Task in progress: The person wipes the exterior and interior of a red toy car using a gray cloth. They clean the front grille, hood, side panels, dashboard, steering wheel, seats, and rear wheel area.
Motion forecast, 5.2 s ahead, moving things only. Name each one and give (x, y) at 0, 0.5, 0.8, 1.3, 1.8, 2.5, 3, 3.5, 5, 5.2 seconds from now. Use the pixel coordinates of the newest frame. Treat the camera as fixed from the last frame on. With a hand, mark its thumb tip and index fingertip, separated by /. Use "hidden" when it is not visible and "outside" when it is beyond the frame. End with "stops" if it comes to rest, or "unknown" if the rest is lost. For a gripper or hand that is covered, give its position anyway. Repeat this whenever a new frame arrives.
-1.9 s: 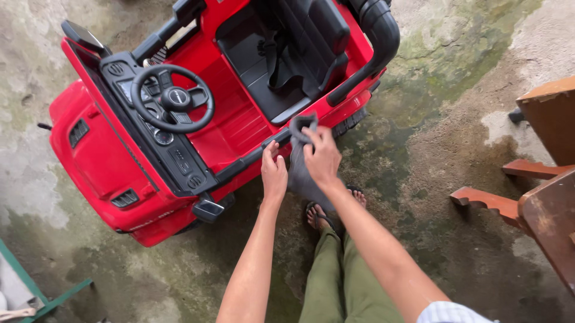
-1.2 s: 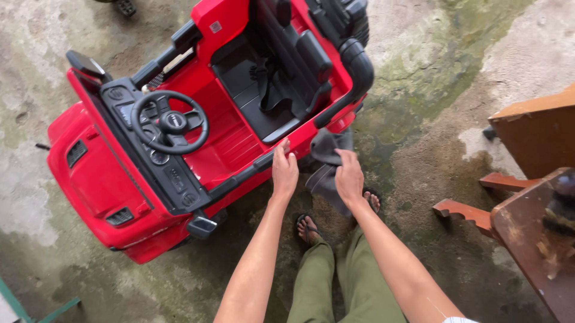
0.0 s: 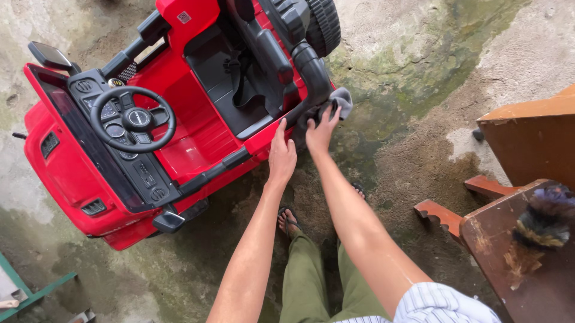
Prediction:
gray cloth: (331, 106) (316, 127) (309, 131) (339, 165) (308, 127) (307, 80) (298, 89) (247, 144) (220, 3) (223, 47)
black seat belt strap: (241, 90) (241, 90) (241, 90) (241, 90) (241, 90) (241, 90) (241, 90) (241, 90) (241, 90) (216, 112)
left hand: (290, 141)/(281, 120) (290, 143)/(286, 119) (286, 145)/(285, 120) (289, 145)/(283, 118) (280, 148)/(276, 124) (278, 136)/(272, 114) (279, 132)/(268, 110) (228, 138)/(223, 121) (209, 105)/(195, 88) (201, 112)/(188, 104)
right hand: (311, 121)/(330, 104) (317, 145)/(308, 122) (312, 130)/(312, 115) (334, 173)/(328, 158) (291, 146)/(304, 123) (304, 107)/(301, 75) (300, 100)/(301, 68) (269, 158)/(246, 144) (223, 41)/(212, 14) (228, 61)/(220, 46)

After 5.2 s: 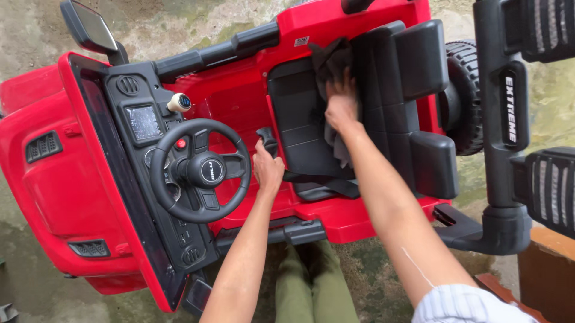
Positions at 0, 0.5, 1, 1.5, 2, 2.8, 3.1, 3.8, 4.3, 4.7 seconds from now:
gray cloth: (334, 85) (262, 107) (301, 110) (292, 110) (274, 151) (345, 154) (306, 165) (441, 63) (431, 269) (482, 220)
black seat belt strap: (305, 179) (277, 165) (275, 169) (287, 180) (326, 205) stops
left hand: (274, 160)/(258, 142) (274, 166)/(259, 154) (275, 173)/(267, 156) (264, 183)/(262, 166) (270, 184)/(267, 164) (275, 199)/(275, 177) (284, 199)/(283, 178) (302, 200)/(305, 173) (341, 242)/(346, 215) (398, 277)/(403, 252)
right hand: (332, 106)/(329, 82) (285, 117)/(271, 106) (300, 114)/(314, 93) (311, 130)/(293, 108) (290, 186)/(282, 160) (342, 177)/(346, 174) (292, 191)/(295, 187) (436, 112)/(427, 91) (426, 272)/(418, 253) (458, 283)/(470, 248)

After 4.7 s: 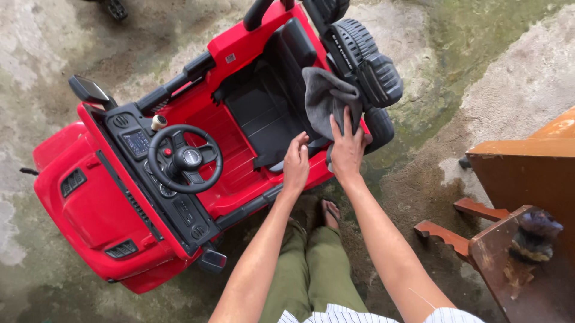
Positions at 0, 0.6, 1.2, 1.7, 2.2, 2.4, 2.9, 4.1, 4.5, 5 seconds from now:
gray cloth: (331, 100) (377, 174) (422, 150) (421, 165) (360, 221) (444, 168) (427, 132) (462, 46) (392, 57) (431, 125)
left hand: (303, 145)/(303, 133) (344, 152)/(340, 139) (398, 166)/(385, 154) (371, 194)/(366, 179) (358, 204)/(352, 188) (385, 183)/(379, 168) (412, 127)/(396, 121) (424, 84)/(406, 73) (404, 97)/(389, 82) (386, 127)/(374, 117)
right hand: (340, 141)/(333, 117) (402, 173)/(397, 168) (415, 157)/(437, 126) (424, 163)/(442, 139) (367, 212)/(362, 197) (446, 164)/(445, 151) (426, 138)/(417, 131) (451, 93)/(446, 66) (398, 39)/(379, 39) (428, 139)/(423, 123)

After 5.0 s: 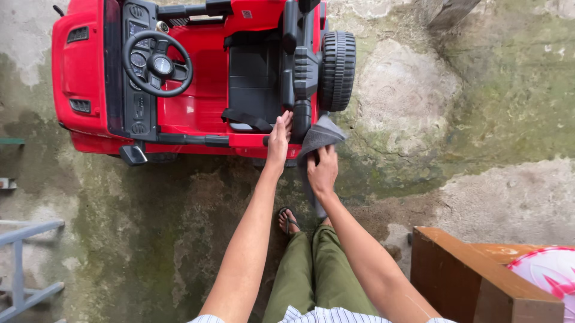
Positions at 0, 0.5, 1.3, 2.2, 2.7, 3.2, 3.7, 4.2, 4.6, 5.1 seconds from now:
gray cloth: (320, 144) (327, 148) (346, 100) (392, 129) (376, 117) (372, 133) (376, 147) (386, 150) (398, 141) (380, 150)
left hand: (278, 119)/(287, 112) (282, 146)/(288, 138) (344, 141)/(338, 133) (377, 149)/(366, 154) (374, 142)/(368, 140) (360, 158)/(352, 157) (358, 164)/(351, 161) (361, 162)/(355, 159) (362, 164)/(354, 162) (355, 172)/(346, 171)
right hand: (311, 153)/(316, 139) (330, 156)/(342, 138) (356, 127)/(351, 90) (420, 115)/(403, 106) (377, 135)/(372, 117) (378, 138)/(370, 137) (382, 151)/(372, 155) (383, 152)/(374, 156) (389, 143)/(378, 147) (378, 161)/(369, 164)

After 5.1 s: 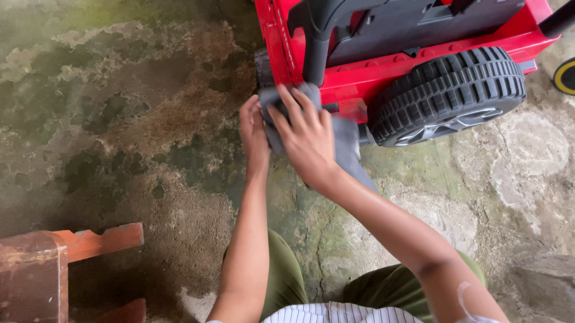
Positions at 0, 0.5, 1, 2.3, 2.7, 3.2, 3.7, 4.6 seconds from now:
gray cloth: (314, 130) (318, 154) (376, 144) (336, 95) (328, 92) (343, 123) (339, 112) (364, 190)
left hand: (257, 107)/(257, 96) (268, 110)/(267, 101) (304, 120)/(301, 114) (287, 100)/(289, 82) (304, 105)/(286, 88) (294, 100)/(288, 83) (288, 98)/(285, 77) (345, 86)/(349, 71)
right hand: (290, 134)/(277, 109) (282, 145)/(279, 122) (362, 156)/(367, 121) (335, 125)/(325, 81) (313, 103)/(319, 71) (336, 142)/(343, 111) (339, 128)/(340, 97) (375, 160)/(384, 150)

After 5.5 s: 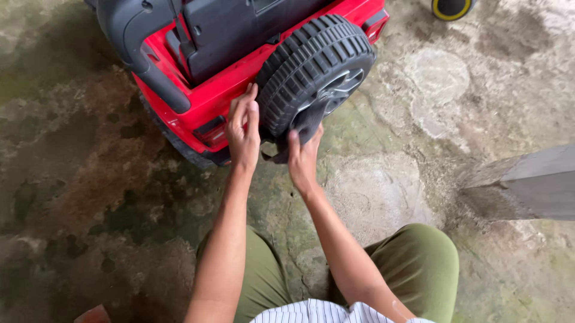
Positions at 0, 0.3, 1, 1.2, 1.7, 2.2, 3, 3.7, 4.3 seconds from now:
gray cloth: (304, 126) (319, 166) (310, 129) (333, 129) (340, 72) (332, 86) (309, 107) (322, 110) (350, 102)
left hand: (254, 103)/(256, 86) (272, 103)/(253, 86) (277, 109)/(247, 87) (269, 103)/(249, 83) (271, 109)/(240, 83) (273, 116)/(247, 89) (263, 119)/(242, 94) (208, 120)/(242, 96) (290, 132)/(273, 111)
right hand: (292, 133)/(304, 119) (318, 143)/(318, 133) (315, 126)/(320, 92) (326, 127)/(327, 109) (266, 102)/(270, 90) (261, 91)/(258, 77) (281, 72)/(280, 61) (257, 121)/(247, 102) (379, 44)/(367, 43)

